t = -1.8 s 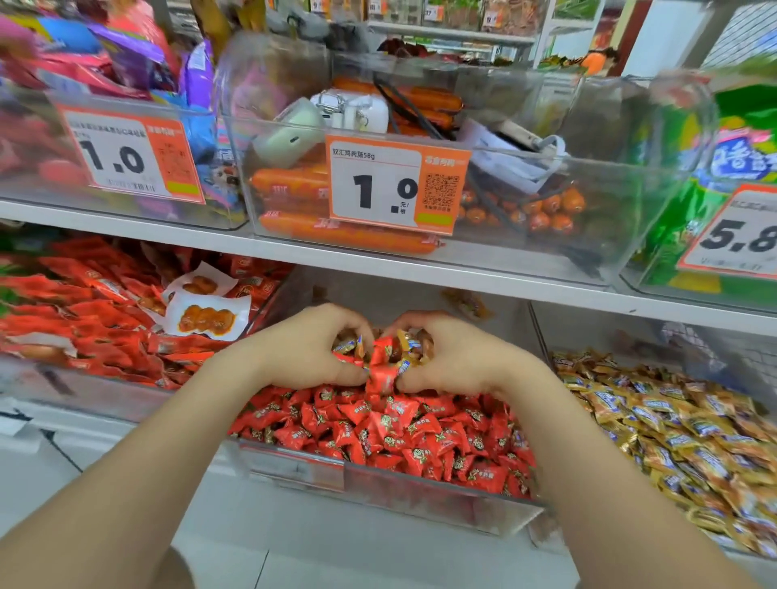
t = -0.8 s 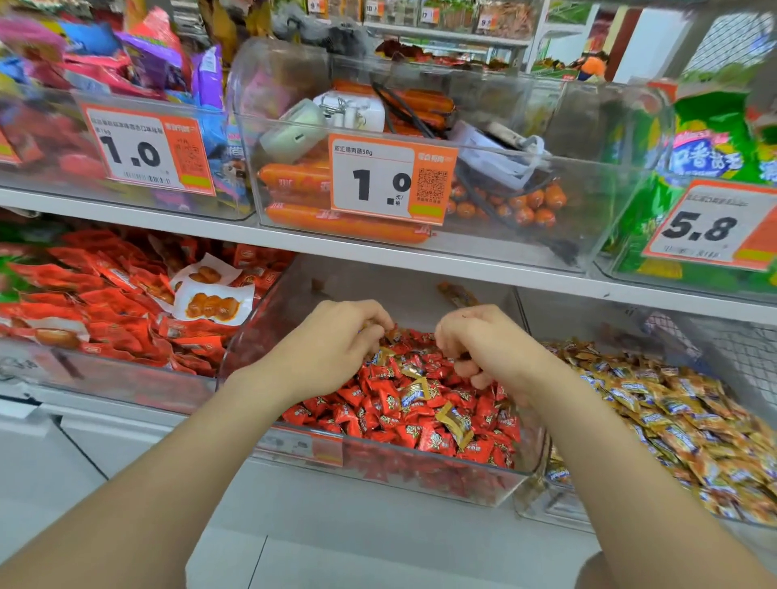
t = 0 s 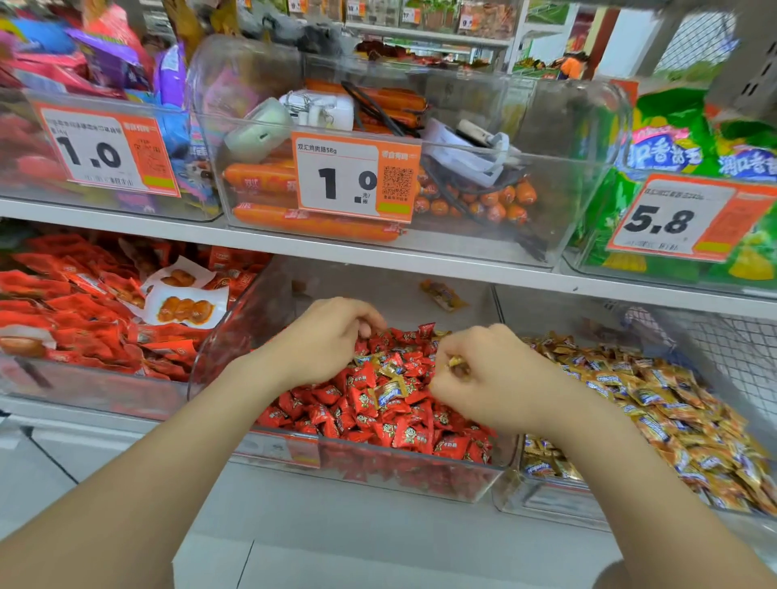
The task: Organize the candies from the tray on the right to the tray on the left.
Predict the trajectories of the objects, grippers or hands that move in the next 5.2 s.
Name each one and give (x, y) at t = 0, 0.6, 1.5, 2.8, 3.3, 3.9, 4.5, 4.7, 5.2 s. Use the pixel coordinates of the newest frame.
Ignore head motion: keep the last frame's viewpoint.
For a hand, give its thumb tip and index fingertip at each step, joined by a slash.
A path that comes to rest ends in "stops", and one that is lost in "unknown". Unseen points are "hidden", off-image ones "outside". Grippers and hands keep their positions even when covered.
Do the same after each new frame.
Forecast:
bunch of gold-wrapped candies: (459, 366) (395, 363) (430, 358) (445, 351) (447, 359) (444, 337) hidden hidden hidden
bunch of gold-wrapped candies: hidden hidden hidden (346, 327) (313, 341) (315, 339) (326, 321) (302, 314) hidden
left hand: (347, 319)/(380, 325) (377, 367)/(370, 363) (352, 317)/(333, 325) (369, 316)/(329, 351) (297, 329)/(305, 344) (314, 339)/(314, 338) (321, 300)/(322, 327) (323, 312)/(306, 338) (302, 359)/(294, 365)
right hand: (441, 376)/(458, 391) (377, 374)/(391, 370) (398, 364)/(411, 366) (418, 363)/(432, 367) (440, 371)/(449, 377) (428, 337)/(440, 356) (364, 353)/(396, 340) (367, 349)/(395, 347) (376, 327)/(410, 339)

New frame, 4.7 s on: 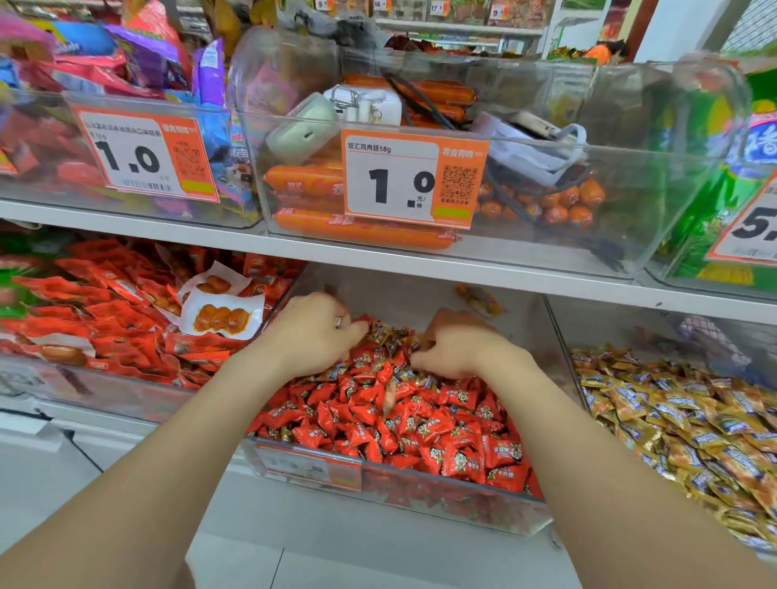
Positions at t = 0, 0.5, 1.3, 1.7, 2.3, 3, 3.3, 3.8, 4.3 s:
bunch of gold-wrapped candies: hidden hidden (477, 345) (662, 352) outside hidden hidden hidden hidden
bunch of gold-wrapped candies: (340, 323) hidden hidden (506, 386) (695, 399) hidden hidden hidden hidden
handful of gold and red candies: hidden hidden hidden hidden hidden hidden hidden (402, 306) (395, 356)
left hand: (362, 321)/(344, 349) (339, 371)/(331, 377) (402, 399)/(389, 403) (516, 373)/(508, 390) (729, 423)/(676, 383) (379, 343)/(343, 342) (380, 306)/(354, 317) (389, 288)/(394, 319) (392, 364)/(382, 347)
right hand: (406, 360)/(436, 358) (416, 337)/(453, 350) (439, 348)/(461, 362) (636, 339)/(642, 366) outside (464, 363)/(473, 351) (418, 320)/(449, 332) (404, 353)/(392, 333) (373, 418)/(374, 330)

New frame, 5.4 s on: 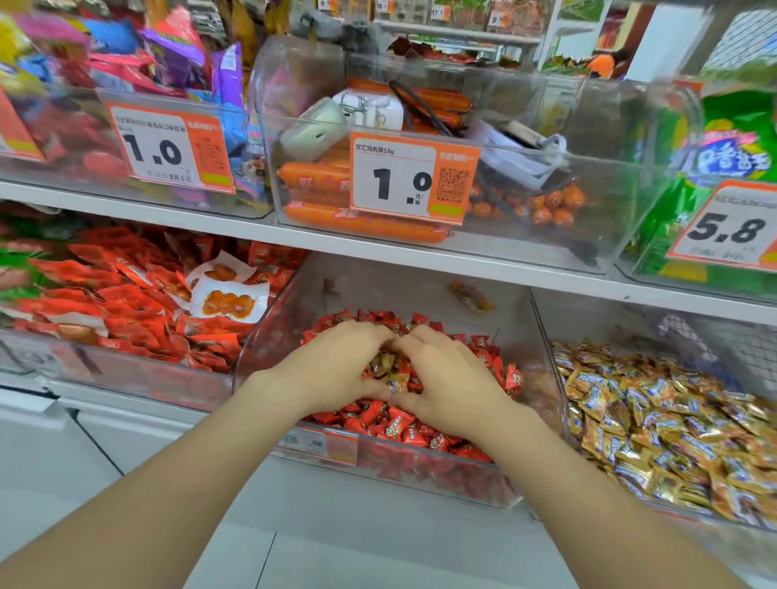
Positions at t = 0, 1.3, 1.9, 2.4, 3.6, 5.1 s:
bunch of gold-wrapped candies: hidden (412, 337) (472, 349) (486, 314) (457, 345) (461, 345)
bunch of gold-wrapped candies: hidden (448, 409) (453, 411) hidden (394, 360) (394, 334)
left hand: (395, 400)/(396, 345) (385, 301)/(352, 346) (456, 429)/(453, 403) (418, 350)/(397, 366) (403, 358)/(400, 358) (392, 323)/(403, 320)
right hand: (377, 395)/(388, 348) (394, 346)/(397, 345) (463, 322)/(460, 330) (465, 310)/(477, 334) (434, 328)/(431, 341) (452, 323)/(448, 331)

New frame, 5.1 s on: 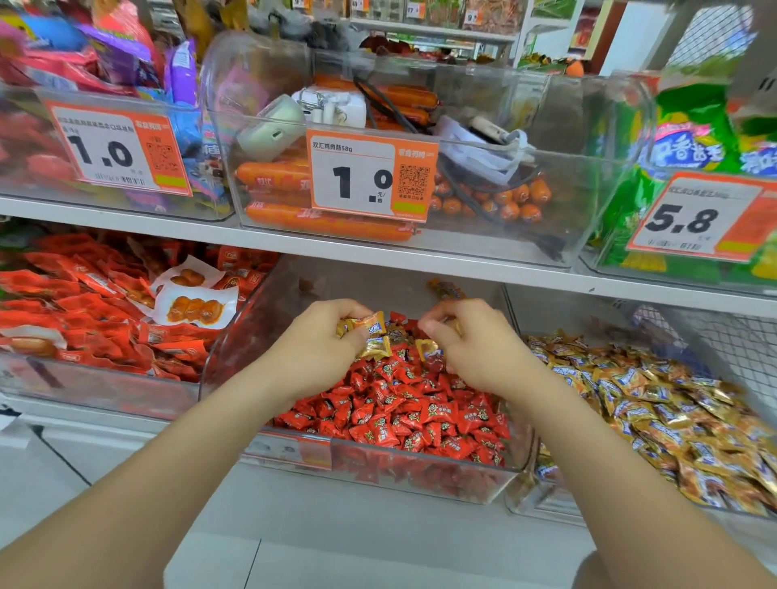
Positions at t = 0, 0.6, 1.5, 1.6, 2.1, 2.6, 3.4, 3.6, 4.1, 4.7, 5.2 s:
bunch of gold-wrapped candies: (435, 342) (618, 389) hidden hidden hidden hidden hidden hidden hidden hidden hidden
bunch of gold-wrapped candies: (368, 334) (611, 374) hidden hidden hidden hidden hidden hidden hidden hidden hidden
bunch of gold-wrapped candies: hidden hidden hidden hidden (372, 335) (415, 333) (431, 347) (440, 337) (402, 326) (390, 327) (379, 327)
left hand: (364, 323)/(375, 319) (619, 371)/(627, 363) (341, 335)/(363, 329) (352, 339)/(363, 328) (359, 347)/(329, 342) (365, 353)/(371, 343) (395, 384)/(399, 368) (403, 390)/(394, 378) (336, 310)/(313, 335) (337, 326)/(307, 349) (287, 338)/(337, 310)
right hand: (425, 321)/(421, 329) (614, 393)/(607, 373) (441, 352)/(430, 357) (411, 343)/(421, 348) (364, 349)/(362, 331) (400, 322)/(391, 309) (415, 317)/(419, 330) (441, 315)/(432, 326) (391, 330)/(367, 329) (413, 329)/(395, 323) (349, 331)/(348, 327)

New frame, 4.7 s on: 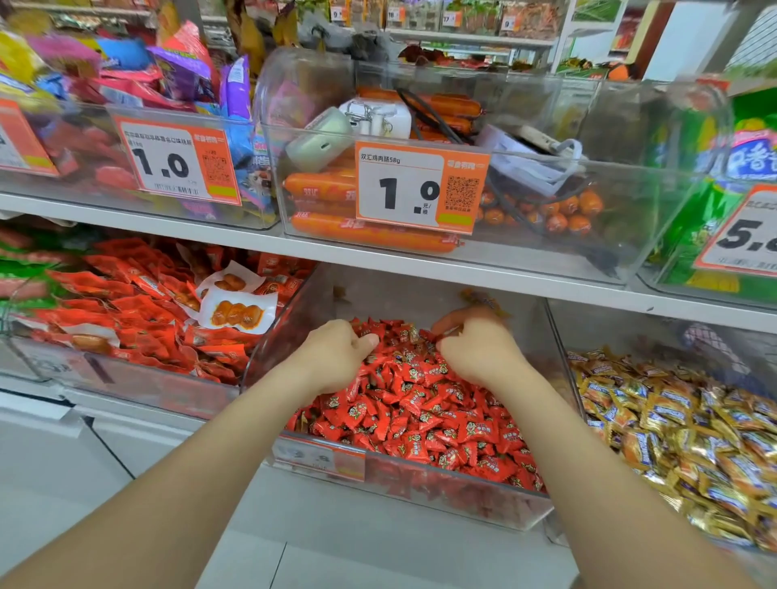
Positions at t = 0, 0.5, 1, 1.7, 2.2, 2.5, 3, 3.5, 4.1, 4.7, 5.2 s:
bunch of gold-wrapped candies: (426, 338) (415, 338) (421, 351) (414, 355) (409, 357) (428, 352) (447, 326) hidden hidden hidden (403, 344)
few gold-wrapped candies: hidden hidden hidden hidden hidden hidden hidden hidden (381, 333) (360, 318) (334, 300)
left hand: (372, 335)/(343, 357) (323, 345)/(373, 319) (331, 363)/(333, 359) (334, 338)/(337, 332) (318, 349)/(329, 322) (323, 361)/(330, 356) (382, 323)/(380, 328) (372, 314)/(378, 330) (381, 335)/(378, 330) (341, 365)/(331, 355) (350, 298)/(325, 337)
right hand: (449, 341)/(430, 334) (384, 341)/(383, 337) (411, 365)/(412, 376) (354, 360)/(348, 342) (416, 371)/(405, 358) (407, 376)/(400, 360) (425, 332)/(429, 335) (427, 329)/(419, 314) (435, 301)/(436, 320) (397, 357)/(398, 355) (382, 356)/(364, 364)

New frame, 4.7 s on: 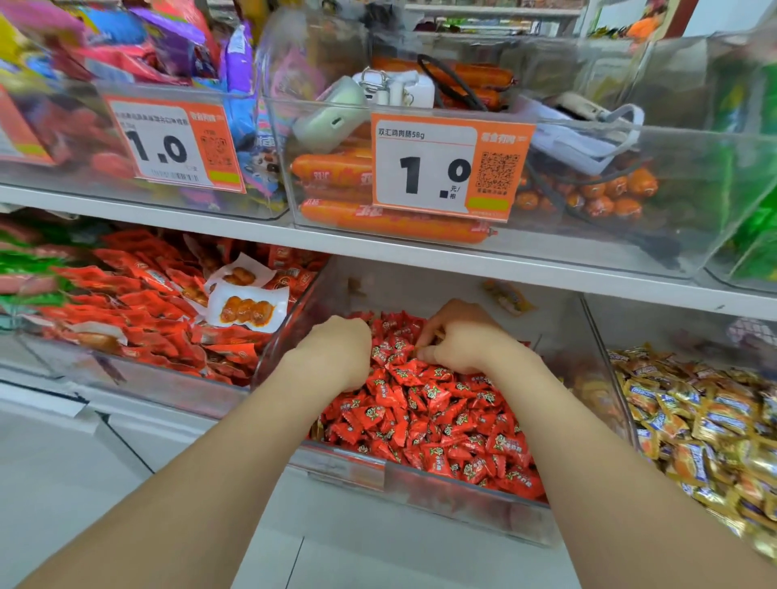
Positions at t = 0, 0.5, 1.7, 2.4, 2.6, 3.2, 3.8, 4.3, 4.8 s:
bunch of gold-wrapped candies: hidden (424, 343) (729, 409) hidden hidden hidden hidden hidden hidden
few gold-wrapped candies: (377, 314) (349, 295) (667, 405) hidden hidden hidden hidden hidden hidden
handful of red-wrapped candies: hidden hidden hidden hidden hidden (442, 331) (440, 355) (441, 415) (441, 415)
left hand: (357, 363)/(347, 352) (366, 294)/(340, 336) (678, 421)/(726, 413) (634, 356)/(597, 372) (416, 362)/(367, 354) (429, 304)/(413, 326) (424, 339)/(427, 352) (412, 434)/(404, 364) (406, 354)/(433, 361)
right hand: (416, 354)/(418, 352) (401, 356)/(382, 365) (707, 425)/(708, 397) (725, 388)/(690, 375) (539, 395)/(525, 379) (455, 308)/(462, 334) (435, 381)/(427, 342) (450, 432)/(412, 410) (503, 358)/(470, 349)

